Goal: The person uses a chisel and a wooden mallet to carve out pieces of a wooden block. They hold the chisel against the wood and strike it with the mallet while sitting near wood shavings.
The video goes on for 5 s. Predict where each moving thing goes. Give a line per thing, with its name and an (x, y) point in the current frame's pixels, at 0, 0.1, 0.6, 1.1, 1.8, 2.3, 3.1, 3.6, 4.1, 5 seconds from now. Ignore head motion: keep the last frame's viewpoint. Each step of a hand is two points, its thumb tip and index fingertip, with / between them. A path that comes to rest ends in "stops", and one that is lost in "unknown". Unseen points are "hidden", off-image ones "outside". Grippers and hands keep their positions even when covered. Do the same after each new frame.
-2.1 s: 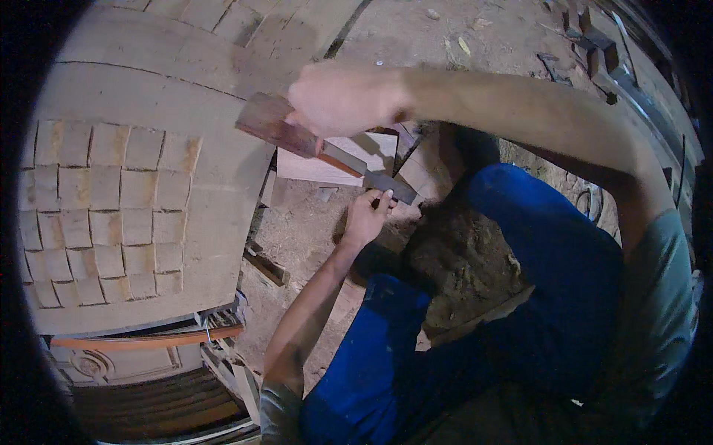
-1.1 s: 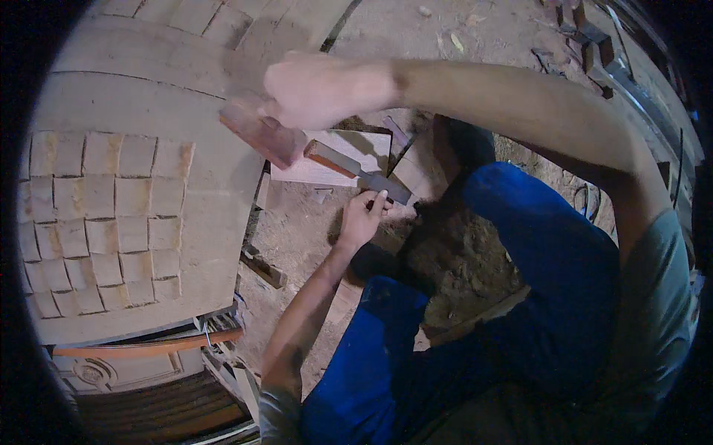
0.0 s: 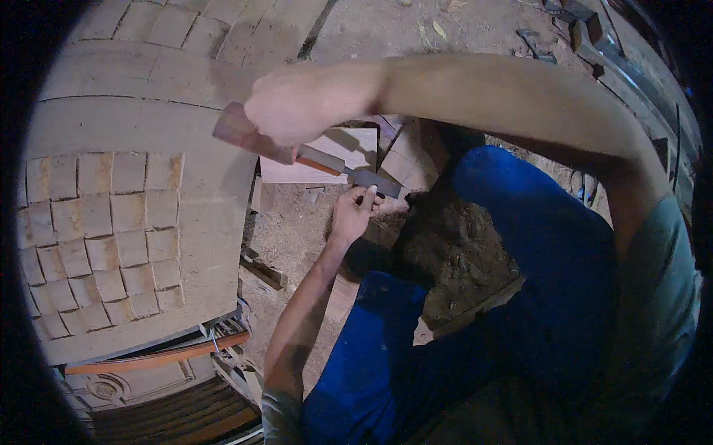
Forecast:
wooden mallet: (252, 133) (232, 129) (251, 140) (274, 141) (244, 183) (231, 179) (223, 150) (278, 141) (325, 113) (266, 58)
left hand: (377, 188)/(382, 199) (374, 188)/(380, 199) (378, 186)/(383, 199) (324, 188)/(296, 171) (257, 173)/(238, 160) (238, 177)/(227, 170) (240, 159)/(234, 150) (321, 183)/(318, 147) (340, 163)/(320, 128) (349, 157)/(339, 145)
right hand: (243, 126)/(275, 115) (245, 126)/(271, 115) (265, 136)/(275, 128) (278, 118)/(309, 117) (414, 100)/(415, 84) (439, 125)/(428, 96) (446, 127)/(435, 96) (310, 187)/(334, 200) (383, 183)/(367, 175) (272, 75)/(286, 85)

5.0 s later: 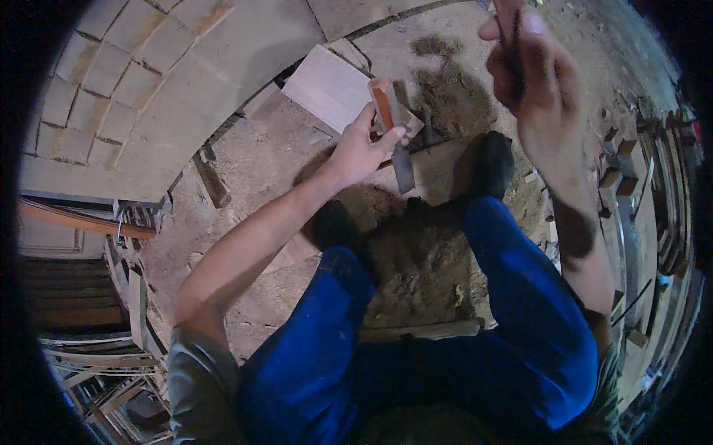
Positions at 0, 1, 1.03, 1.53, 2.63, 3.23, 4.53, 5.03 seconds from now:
wooden mallet: (508, 17) (471, 5) (501, 2) (585, 46) (494, 72) (478, 32) (489, 65) (528, 39)
wooden-handled chisel: (393, 133) (421, 136) (425, 136) (424, 137) (424, 148) hidden (420, 152) (426, 144)
left hand: (401, 131)/(394, 114) (437, 140)/(425, 110) (440, 138)/(428, 109) (433, 145)/(430, 117) (422, 149)/(425, 131) (405, 153)/(403, 140) (423, 149)/(423, 135) (393, 199)/(395, 182)
right hand: (511, 35)/(478, 42) (530, 46)/(513, 72) (545, 38)/(522, 62) (577, 34)/(551, 46) (498, 107)/(494, 121) (488, 97)/(483, 101) (488, 123)/(496, 126) (557, 97)/(527, 104)

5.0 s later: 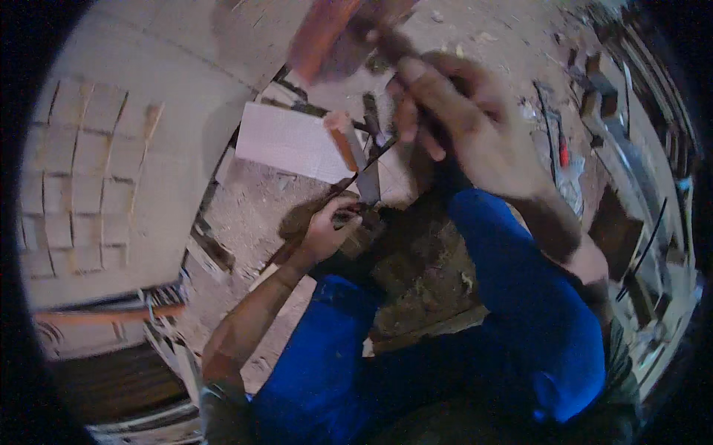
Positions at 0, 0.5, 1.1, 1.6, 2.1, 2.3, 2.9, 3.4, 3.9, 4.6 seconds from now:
wooden mallet: (356, 28) (327, 51) (318, 103) outside (334, 61) outside (352, 67) (440, 11) outside (395, 19)
left hand: (360, 219)/(357, 202) (358, 224)/(354, 210) (354, 227)/(352, 214) (358, 225)/(358, 210) (359, 227)/(359, 211) (356, 227)/(356, 213) (357, 228)/(358, 212) (356, 226)/(356, 213) (358, 228)/(357, 214) (381, 178)/(369, 153)
right hand: (416, 69)/(402, 92) (362, 143)/(385, 116) (381, 130)/(395, 143) (419, 42)/(407, 54) (399, 88)/(407, 120) outside/(442, 11) (404, 110)/(413, 96) (414, 125)/(415, 97) (440, 8)/(432, 21) (441, 83)/(437, 98)

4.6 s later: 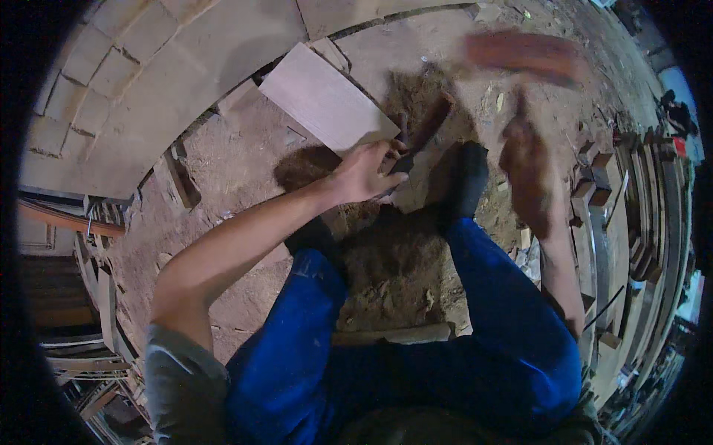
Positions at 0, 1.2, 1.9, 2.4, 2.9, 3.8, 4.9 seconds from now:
wooden mallet: (524, 62) (475, 82) (402, 152) (606, 67) (480, 108) (467, 131) (448, 139)
wooden-handled chisel: (414, 148) (400, 153) (441, 139) (424, 153) (428, 160) (379, 139) (380, 143)
left hand: (404, 176)/(401, 148) (387, 174)/(385, 161) (391, 180)/(390, 164) (393, 175)/(392, 163) (394, 179)/(395, 168) (385, 174)/(375, 170) (377, 162)/(367, 166)
right hand: (531, 130)/(513, 137) (492, 152)/(491, 151) (452, 179)/(456, 185) (608, 124)/(574, 107) (500, 150)/(484, 152) (468, 183)/(463, 175) (455, 179)/(447, 181)

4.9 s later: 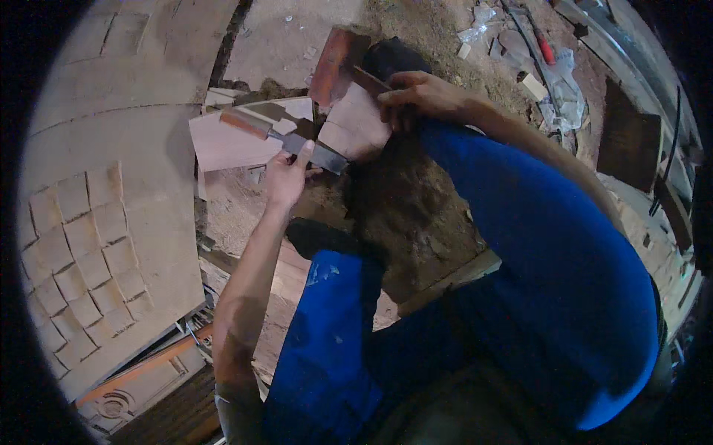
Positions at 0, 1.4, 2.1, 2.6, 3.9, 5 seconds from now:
wooden mallet: (341, 69) (343, 68) (343, 68) (343, 67) (146, 72) (123, 100)
wooden-handled chisel: (282, 138) (278, 144) (279, 162) (277, 159) (293, 135) (288, 142)
left hand: (313, 142)/(314, 150) (320, 157)/(319, 156) (320, 167)/(320, 168) (319, 163)/(318, 163) (327, 149)/(321, 155) (325, 156)/(320, 155)
right hand: (383, 97)/(385, 102) (394, 90)/(391, 95) (393, 90)/(388, 94) (395, 93)/(387, 95) (125, 22)/outside (187, 105)/(202, 87)

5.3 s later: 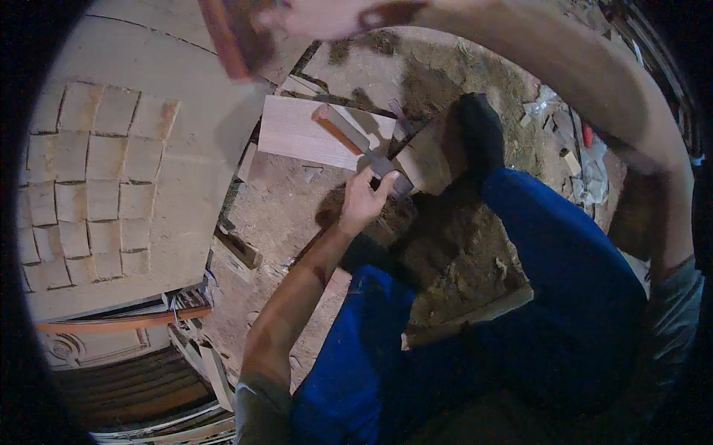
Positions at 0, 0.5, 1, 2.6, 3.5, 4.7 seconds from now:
wooden mallet: (239, 31) (192, 19) (297, 81) (377, 123) (452, 144) (452, 149)
wooden-handled chisel: (365, 151) (367, 151) (369, 152) (433, 243) (457, 260) (480, 211)
left hand: (399, 177)/(392, 179) (399, 175)/(393, 177) (400, 175)/(393, 179) (401, 240)/(410, 227) (424, 231)/(442, 219) (433, 189)/(430, 177)
right hand: (282, 37)/(302, 32) (288, 63)/(299, 58) (328, 75)/(341, 71) (400, 129)/(419, 118) (483, 152)/(490, 163) (477, 209)/(453, 167)

